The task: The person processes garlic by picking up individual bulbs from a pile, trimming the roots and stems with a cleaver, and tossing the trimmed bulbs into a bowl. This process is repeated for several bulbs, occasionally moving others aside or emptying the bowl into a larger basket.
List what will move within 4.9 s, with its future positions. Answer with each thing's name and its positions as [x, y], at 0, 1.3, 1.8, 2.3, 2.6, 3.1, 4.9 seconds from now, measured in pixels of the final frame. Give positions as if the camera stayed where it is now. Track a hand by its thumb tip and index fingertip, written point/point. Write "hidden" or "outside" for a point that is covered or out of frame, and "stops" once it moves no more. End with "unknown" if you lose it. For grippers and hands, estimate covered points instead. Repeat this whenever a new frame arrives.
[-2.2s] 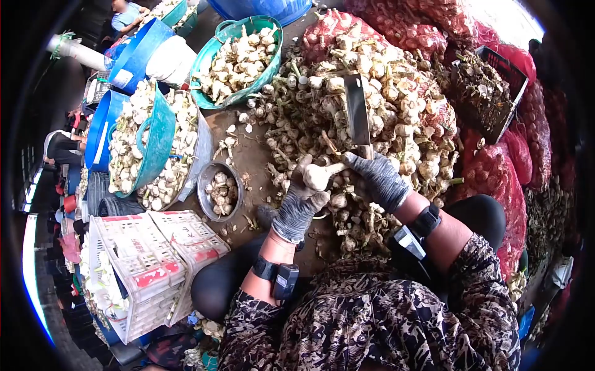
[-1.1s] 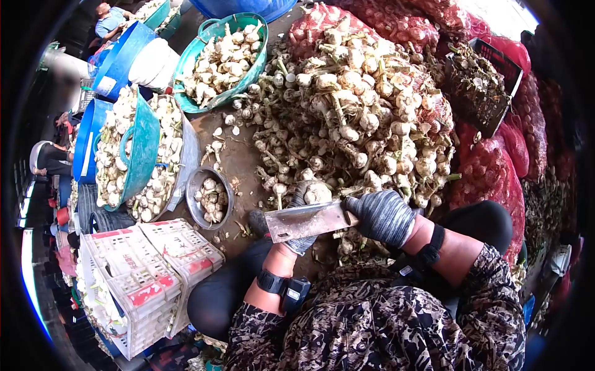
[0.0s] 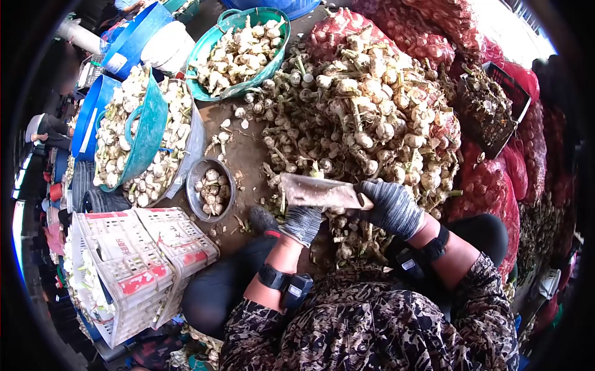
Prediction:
steel cleaver: [321, 193] [343, 155] [338, 150] [328, 159] [327, 166] [310, 194] [341, 162]
small garlic bulb: hidden [253, 159] [211, 173] [211, 173] [211, 173] hidden hidden
small garlic bulb with thin stem: hidden hidden [312, 177] [196, 180] stops
garlic bulb with stem: hidden hidden hidden hidden [283, 185] [312, 176] [342, 212]
left hand: [331, 199]/[327, 181] [264, 157]/[254, 153] [314, 184]/[314, 178] [272, 183]/[258, 175] [289, 187]/[277, 180] [325, 190]/[313, 165] [352, 220]/[334, 180]
right hand: [352, 212]/[357, 191] [361, 185]/[363, 174] [354, 182]/[357, 169] [346, 186]/[350, 177] [346, 191]/[352, 183] [352, 206]/[350, 190] [348, 214]/[345, 198]

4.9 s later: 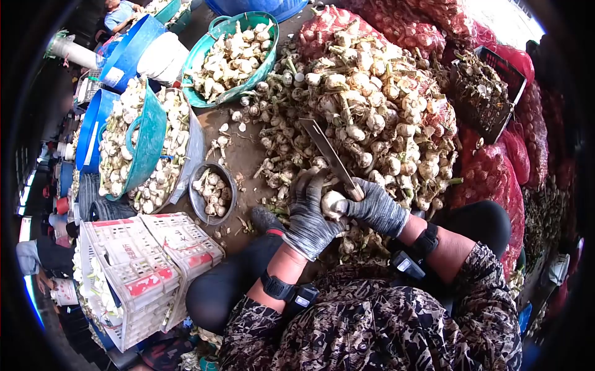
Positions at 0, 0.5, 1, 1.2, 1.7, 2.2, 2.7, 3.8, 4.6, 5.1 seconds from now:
steel cleaver: [328, 155] [313, 191] [333, 157] [336, 152] [329, 166] [307, 170] [316, 209] [342, 143] [338, 164] [347, 133]
garlic bulb with stem: [333, 204] [315, 204] hidden hidden hidden hidden hidden hidden hidden hidden
large garlic bulb with stem: hidden hidden hidden hidden hidden [276, 167] [315, 183] [339, 201] [315, 199] [305, 184]
left hand: [344, 212]/[321, 173] [321, 196]/[318, 183] [200, 74]/[207, 77] [250, 112]/[247, 110] [274, 195]/[272, 176] [287, 163]/[292, 164] [326, 200]/[317, 176] [359, 217]/[338, 171] [321, 199]/[313, 194] [324, 201]/[309, 167]
right hand: [337, 205]/[336, 191] [343, 209]/[347, 190] [355, 180]/[355, 178] [352, 181]/[356, 172] [348, 187]/[353, 177] [337, 189]/[340, 177] [357, 208]/[355, 195] [345, 197]/[342, 188] [355, 191]/[359, 179] [340, 176]/[339, 179]

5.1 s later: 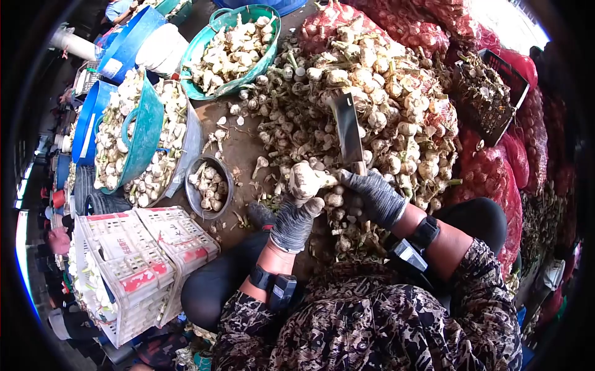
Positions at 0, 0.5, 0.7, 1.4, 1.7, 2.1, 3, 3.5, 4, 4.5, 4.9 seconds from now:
steel cleaver: [349, 130] [308, 218] [312, 221] [327, 156] [341, 144] [334, 165] [315, 190] [324, 142] [311, 185] [334, 156] [331, 161]
large garlic bulb with stem: [305, 181] [313, 187] [315, 192] [251, 134] [210, 77] hidden hidden hidden hidden hidden hidden
garlic bulb with short stem: [261, 162] [261, 162] [261, 162] [261, 162] [261, 162] [264, 160] [312, 170] [332, 189] [313, 196] hidden hidden
left hand: [324, 200]/[309, 163] [302, 202]/[319, 188] [295, 192]/[322, 183] [247, 127]/[258, 129] [211, 75]/[221, 80] [268, 165]/[259, 157] [323, 188]/[324, 173] [343, 203]/[326, 168] [318, 187]/[316, 170] [215, 85]/[229, 88] [297, 173]/[288, 173]
right hand: [341, 174]/[340, 176] [361, 219]/[354, 203] [364, 218]/[355, 203] [351, 185]/[358, 169] [356, 176]/[359, 165] [352, 185]/[355, 177] [356, 196]/[352, 183] [337, 191]/[335, 183] [344, 208]/[346, 183] [353, 187]/[360, 179] [352, 186]/[356, 175]

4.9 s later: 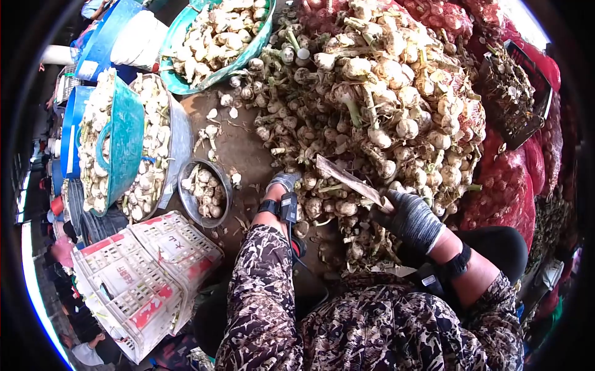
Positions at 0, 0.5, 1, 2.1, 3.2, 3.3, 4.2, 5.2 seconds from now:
steel cleaver: [351, 182] [323, 205] [345, 238] [367, 189] [332, 250] [334, 257] [359, 181] [358, 160]
garlic bulb with green stem: [292, 173] [326, 180] [349, 223] [339, 223] [327, 202] [331, 215] [284, 188] hidden
left hand: [303, 175]/[293, 173] [333, 194]/[321, 163] [365, 241]/[347, 211] [347, 228]/[339, 211] [302, 212]/[325, 200] [314, 229]/[337, 208] [303, 182]/[303, 180] [312, 185]/[302, 167]
right hand: [376, 216]/[380, 199] [368, 222]/[370, 205] [388, 231]/[391, 215] [386, 224]/[393, 202] [389, 252]/[386, 235] [391, 257]/[389, 243] [391, 213]/[400, 199] [380, 204]/[381, 189]

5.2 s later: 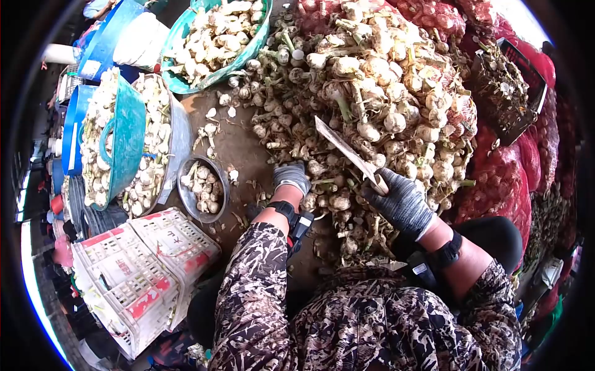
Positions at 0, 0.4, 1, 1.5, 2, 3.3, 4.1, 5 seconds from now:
steel cleaver: [346, 151] [319, 190] [331, 208] [367, 174] [385, 152] [337, 165] [344, 168] [401, 141]
garlic bulb with thick stem: [292, 165] [302, 175] [345, 237] [349, 242] [328, 230] [219, 134] hidden hidden
garlic bulb with stem: hidden hidden hidden hidden hidden hidden [294, 166] [341, 213]
left hand: [306, 180]/[296, 163] [313, 189]/[305, 167] [354, 222]/[353, 203] [358, 247]/[355, 225] [348, 257]/[337, 202] [213, 141]/[224, 128] [309, 173]/[304, 164] [357, 240]/[341, 184]
right hand: [367, 193]/[369, 178] [351, 215]/[357, 198] [374, 232]/[376, 215] [381, 214]/[383, 198] [368, 202]/[373, 209] [369, 196]/[376, 183] [371, 199]/[375, 182] [378, 194]/[378, 199]

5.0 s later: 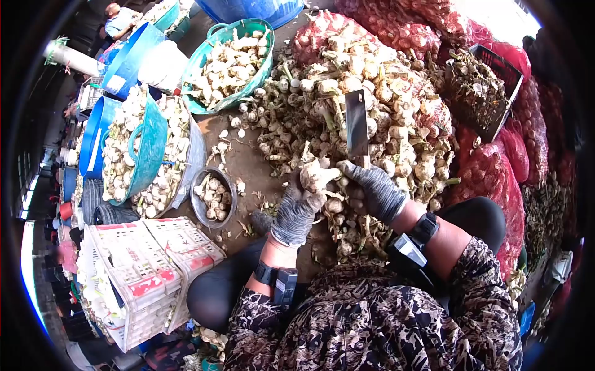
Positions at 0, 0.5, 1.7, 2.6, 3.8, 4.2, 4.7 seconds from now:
steel cleaver: [357, 125] [318, 196] [329, 141] [332, 123] [341, 139] [304, 177] [328, 162]
round garlic bulb: hidden hidden hidden [320, 157] [303, 192] [319, 204] [319, 200]
left hand: [325, 192]/[315, 159] [329, 196]/[326, 180] [209, 82]/[219, 80] [313, 188]/[310, 171] [334, 208]/[305, 173] [303, 184]/[311, 178] [325, 199]/[321, 193]
right hand: [345, 166]/[346, 172] [357, 206]/[358, 194] [344, 173]/[344, 165] [326, 156]/[330, 155] [347, 177]/[348, 176] [326, 214]/[328, 186] [344, 192]/[352, 178]

